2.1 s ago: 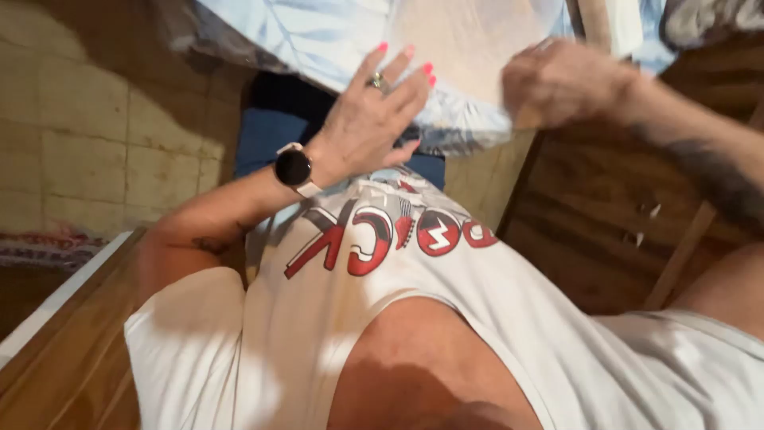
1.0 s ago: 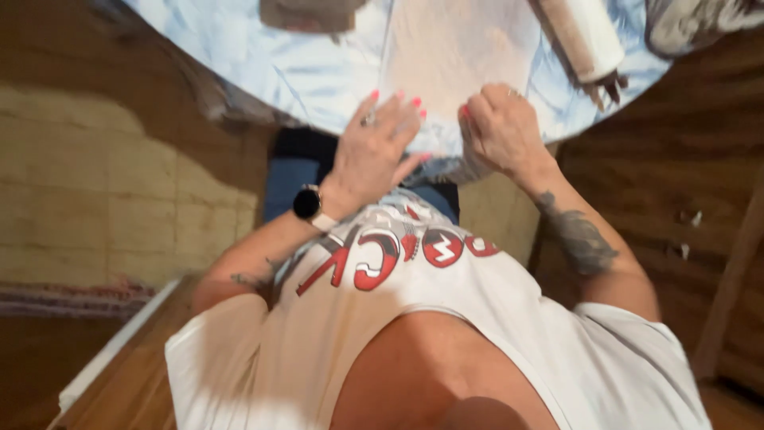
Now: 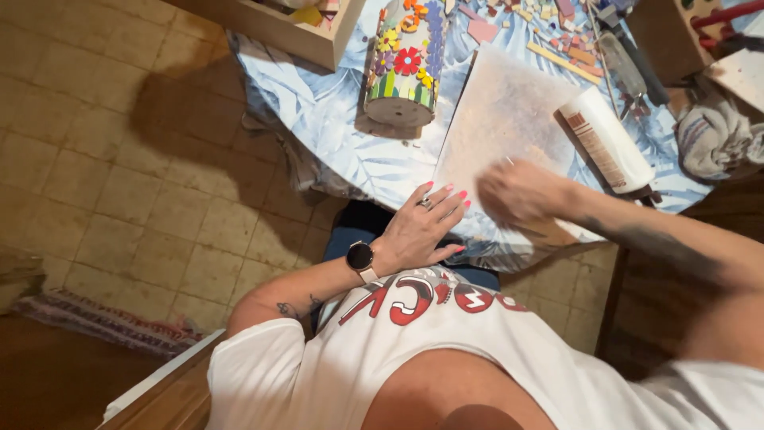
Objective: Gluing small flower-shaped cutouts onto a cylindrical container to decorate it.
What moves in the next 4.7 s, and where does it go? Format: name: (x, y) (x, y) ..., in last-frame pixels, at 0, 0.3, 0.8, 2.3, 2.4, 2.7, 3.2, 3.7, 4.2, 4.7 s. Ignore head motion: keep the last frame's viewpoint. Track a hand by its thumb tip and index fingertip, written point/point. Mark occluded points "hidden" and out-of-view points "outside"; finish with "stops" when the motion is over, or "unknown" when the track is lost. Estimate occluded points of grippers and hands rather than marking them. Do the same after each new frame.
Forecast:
left hand: (461, 248)/(465, 208) (477, 218)/(479, 184) (478, 200)/(486, 183) (462, 258)/(469, 214) (462, 257)/(470, 214) (469, 259)/(470, 213) (485, 208)/(496, 187) (489, 203)/(503, 179) (486, 208)/(502, 185) (488, 215)/(503, 177)
right hand: (488, 209)/(488, 197) (532, 187)/(539, 192) (490, 187)/(489, 209) unknown

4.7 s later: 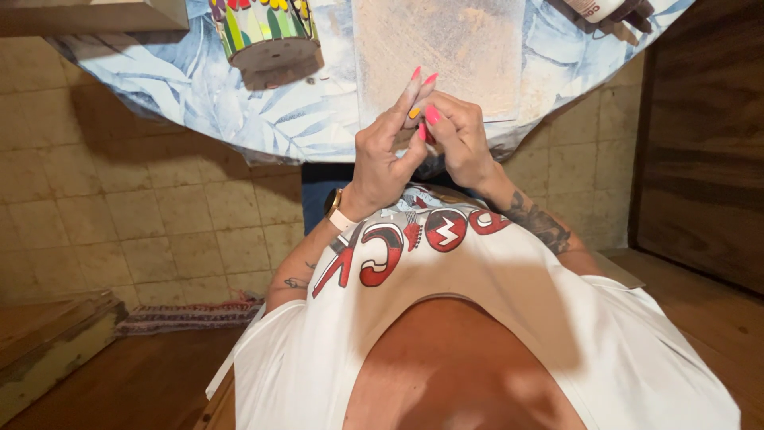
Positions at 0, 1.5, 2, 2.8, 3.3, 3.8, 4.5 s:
small yellow petal piece: (414, 113) (441, 110) (421, 118) (394, 107) (375, 100) (378, 104) (378, 110)
white glue bottle with brown nozzle: (599, 8) (599, 8) (599, 8) outside outside outside outside
left hand: (422, 128)/(417, 77) (434, 115)/(433, 106) (419, 121)/(418, 115) (384, 116)/(367, 113) (377, 104)/(362, 103) (376, 105)/(358, 105) (380, 112)/(361, 119)
right hand: (429, 111)/(415, 127) (453, 115)/(446, 102) (436, 131)/(432, 102) outside (659, 3)/outside (589, 24)/outside (600, 19)/outside

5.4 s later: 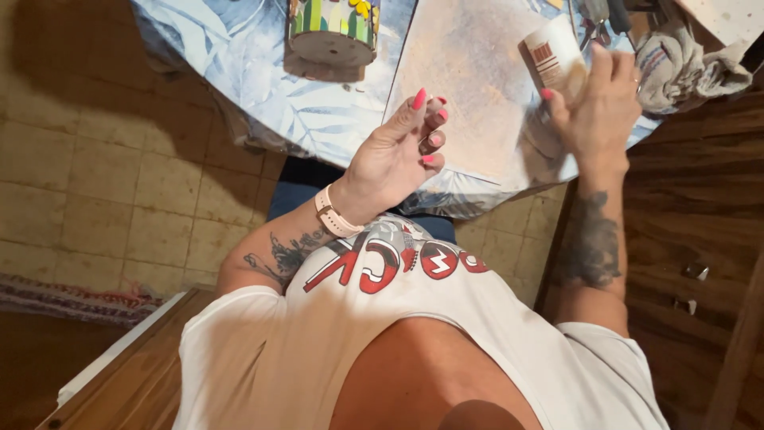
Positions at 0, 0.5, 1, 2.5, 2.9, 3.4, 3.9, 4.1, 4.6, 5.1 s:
left hand: (417, 101)/(436, 103) (414, 91)/(432, 95) (421, 105)/(425, 116) outside outside outside stops
right hand: (546, 87)/(588, 58) (425, 102)/(434, 89) (426, 106)/(437, 90) outside outside outside outside outside outside outside

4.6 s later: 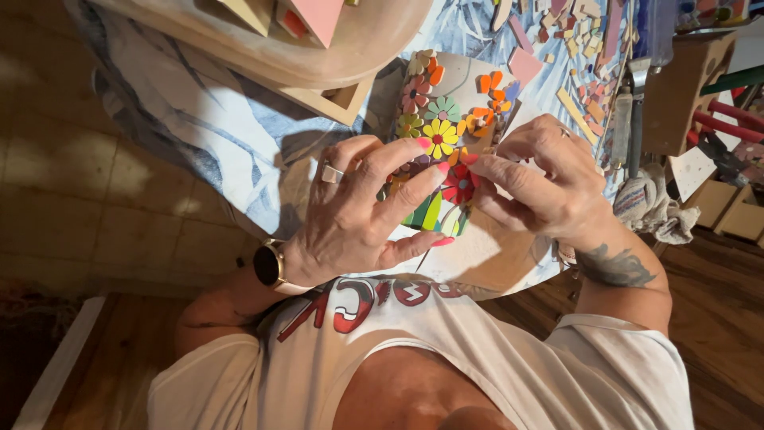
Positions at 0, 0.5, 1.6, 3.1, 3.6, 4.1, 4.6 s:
small yellow petal piece: (463, 155) (461, 155) hidden hidden hidden hidden (474, 313)
left hand: (442, 238)/(444, 164) (440, 242)/(441, 163) (428, 243)/(425, 168) (430, 227)/(434, 229) (443, 256)/(425, 251) (437, 258)/(425, 253) (473, 329)/(472, 324)
right hand: (475, 172)/(473, 153) (480, 167)/(475, 150) (453, 173)/(461, 150) (451, 281)/(450, 260) (471, 221)/(489, 180) (471, 229)/(491, 177) (484, 339)/(490, 327)

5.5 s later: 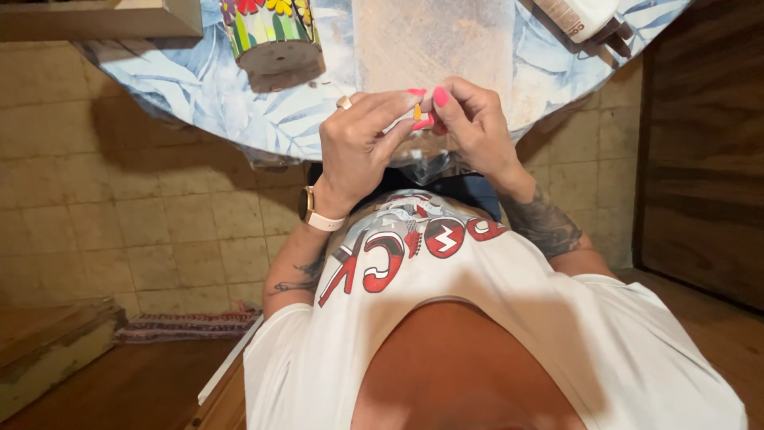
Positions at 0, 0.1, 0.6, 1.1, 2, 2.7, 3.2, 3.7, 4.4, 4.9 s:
left hand: (416, 116)/(418, 100) (417, 115)/(419, 99) (433, 160)/(429, 113) (432, 177)/(429, 117) (443, 177)/(431, 111) (431, 131)/(430, 111) (433, 157)/(425, 124) (427, 189)/(420, 133) (418, 135)/(413, 110) (416, 129)/(416, 109)
right hand: (433, 98)/(426, 114) (436, 96)/(424, 118) (467, 106)/(479, 108) unknown

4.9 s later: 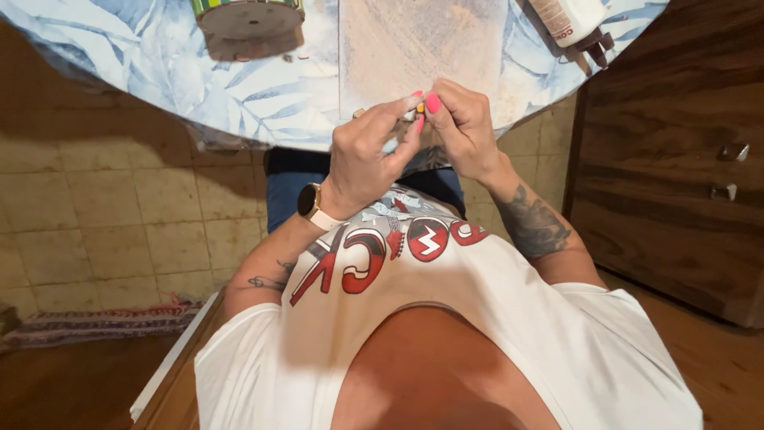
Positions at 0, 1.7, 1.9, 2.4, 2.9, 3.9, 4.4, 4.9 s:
left hand: (414, 119)/(418, 98) (410, 173)/(405, 113) (417, 171)/(406, 112) (424, 128)/(421, 100) (420, 122)/(418, 98) (429, 168)/(424, 111) (422, 173)/(420, 113) (412, 170)/(413, 109)
right hand: (429, 98)/(437, 123) (367, 29)/(388, 30) (453, 110)/(481, 107) (438, 100)/(437, 138) (424, 116)/(420, 147) (451, 109)/(471, 117) (413, 64)/(432, 71) (374, 24)/(379, 26)

